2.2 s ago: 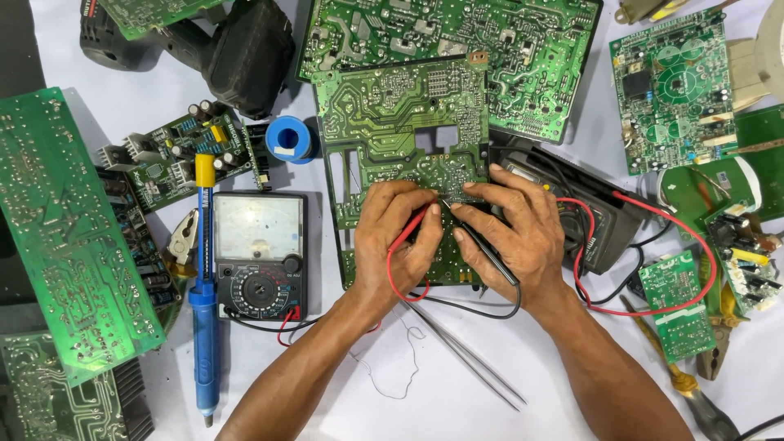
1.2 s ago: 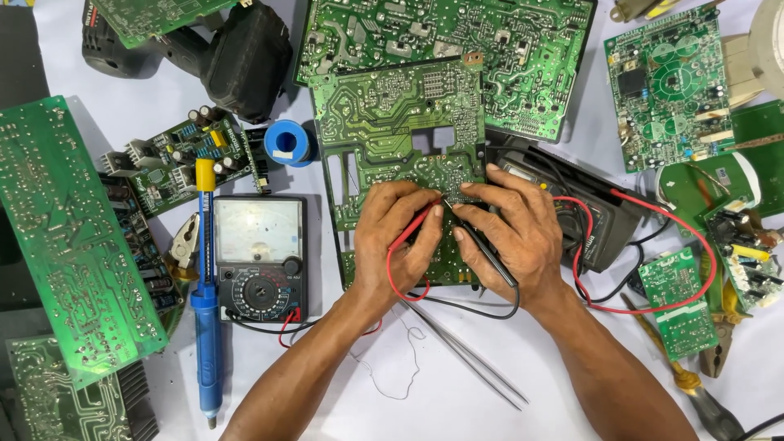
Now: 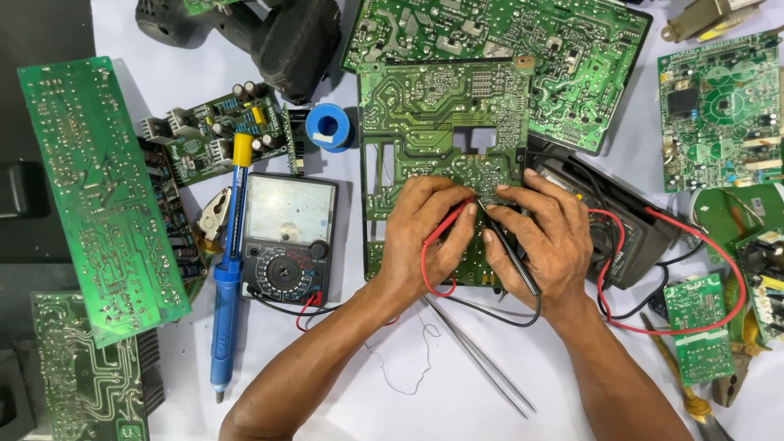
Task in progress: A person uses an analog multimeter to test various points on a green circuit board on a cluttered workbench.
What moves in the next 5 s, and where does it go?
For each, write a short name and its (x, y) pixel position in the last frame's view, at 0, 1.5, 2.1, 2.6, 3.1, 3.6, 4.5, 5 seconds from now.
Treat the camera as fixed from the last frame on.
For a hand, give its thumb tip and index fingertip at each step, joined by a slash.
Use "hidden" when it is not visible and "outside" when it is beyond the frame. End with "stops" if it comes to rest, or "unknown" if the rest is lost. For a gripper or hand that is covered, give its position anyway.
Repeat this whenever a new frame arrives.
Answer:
red multimeter probe: (448, 220) (417, 239) (420, 241) (421, 239) (425, 239) (428, 241) (405, 233) (403, 231)
black multimeter probe: (511, 254) (494, 256) (493, 257) (495, 256) (493, 255) (494, 256) (494, 256) (490, 263)
left hand: (474, 204)/(476, 193) (443, 222)/(443, 213) (446, 221)/(446, 210) (447, 222)/(447, 209) (450, 221)/(450, 208) (455, 224)/(456, 210) (436, 217)/(436, 209) (434, 217)/(434, 213)
right hand: (486, 228)/(489, 212) (464, 232)/(465, 217) (463, 230)/(463, 214) (468, 230)/(468, 213) (467, 227)/(467, 210) (467, 227)/(467, 210) (469, 226)/(469, 209) (460, 237)/(461, 217)

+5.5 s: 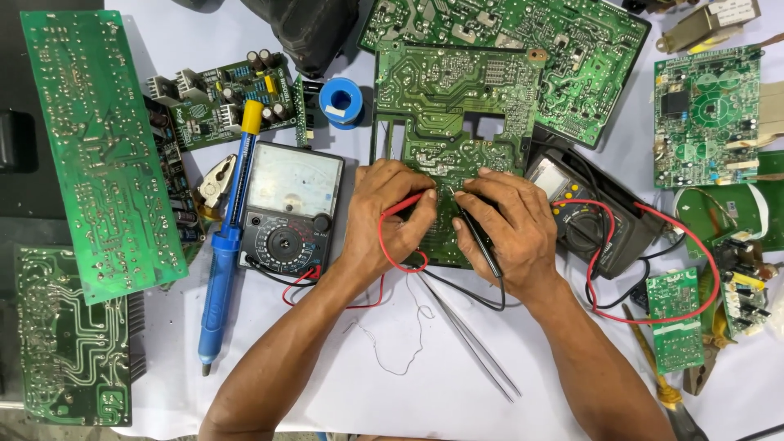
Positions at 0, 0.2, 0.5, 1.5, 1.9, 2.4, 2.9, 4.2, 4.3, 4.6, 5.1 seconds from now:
left hand: (435, 191)/(436, 189) (434, 190)/(436, 187) (437, 194)/(438, 186) (435, 205)/(435, 197) (433, 203)/(433, 202) (435, 204)/(433, 200) (433, 203)/(429, 205) (430, 203)/(427, 206) (430, 203)/(428, 205) (430, 201)/(427, 205) (428, 197)/(428, 197)
right hand: (456, 213)/(458, 198) (457, 214)/(457, 198) (455, 219)/(456, 202) (454, 216)/(451, 202) (454, 222)/(454, 208) (452, 221)/(452, 209) (451, 225)/(449, 213) (450, 224)/(448, 211) (449, 222)/(449, 209) (449, 224)/(448, 211) (447, 221)/(442, 203)

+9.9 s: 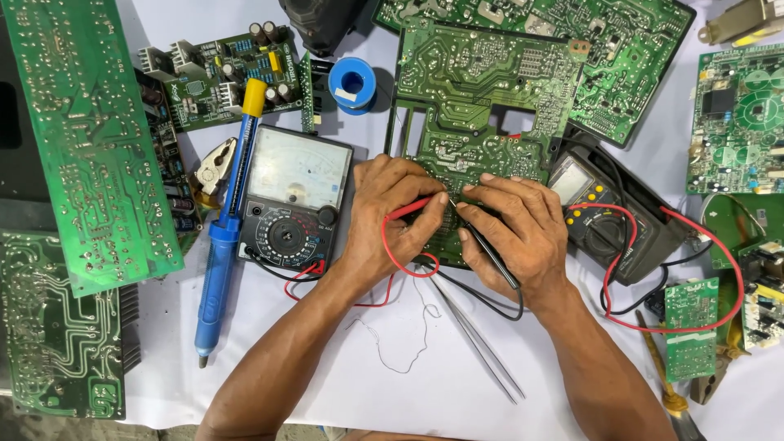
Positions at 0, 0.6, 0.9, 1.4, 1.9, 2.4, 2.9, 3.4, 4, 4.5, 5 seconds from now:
red multimeter probe: (412, 207) (412, 207) (410, 208) (413, 208) (412, 209) (413, 208) (413, 209) (410, 210) (413, 207) (419, 213) (406, 226)
left hand: (448, 195)/(444, 196) (447, 196)/(443, 197) (446, 194)/(442, 198) (450, 196)/(446, 195) (449, 196)/(446, 195) (449, 195)/(446, 194) (448, 196)/(445, 195) (444, 193)/(442, 199) (444, 195)/(437, 203) (447, 210)/(444, 199) (434, 217)/(436, 207)

